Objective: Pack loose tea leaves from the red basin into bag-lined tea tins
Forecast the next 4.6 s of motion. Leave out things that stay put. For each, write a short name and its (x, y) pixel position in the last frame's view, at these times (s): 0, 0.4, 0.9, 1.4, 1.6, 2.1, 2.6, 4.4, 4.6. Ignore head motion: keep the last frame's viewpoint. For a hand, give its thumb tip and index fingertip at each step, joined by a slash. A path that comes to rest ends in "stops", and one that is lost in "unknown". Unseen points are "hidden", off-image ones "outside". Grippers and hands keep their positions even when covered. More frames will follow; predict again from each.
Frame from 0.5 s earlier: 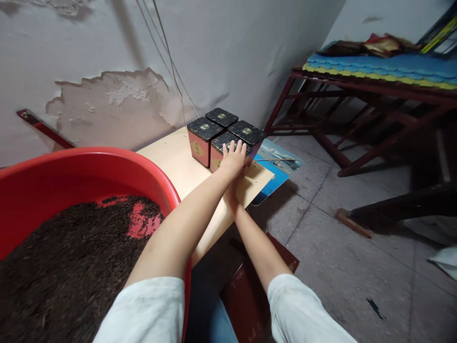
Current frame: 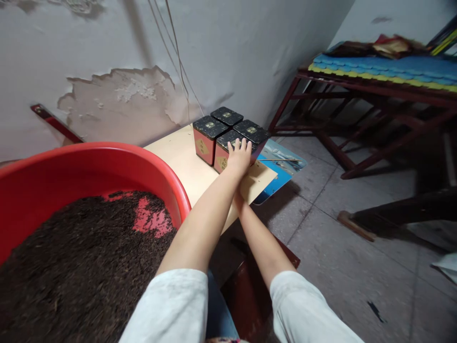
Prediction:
left hand: (247, 156)/(249, 142) (246, 153)/(248, 142) (189, 189)/(186, 179) outside unknown

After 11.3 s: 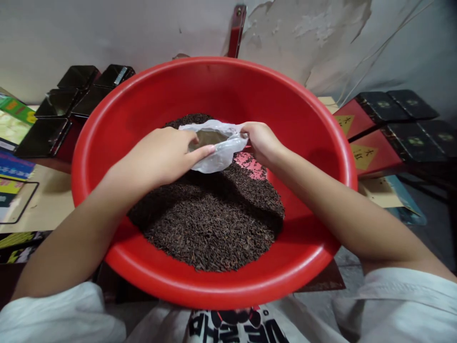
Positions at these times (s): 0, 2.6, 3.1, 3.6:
open red tea tin: hidden (191, 153) (196, 159) (199, 161)
clear plastic liner bag: (214, 145) hidden hidden (176, 165)
right hand: (239, 133)/(236, 130) (200, 182)/(192, 136) (200, 181)/(194, 136) (203, 177)/(200, 132)

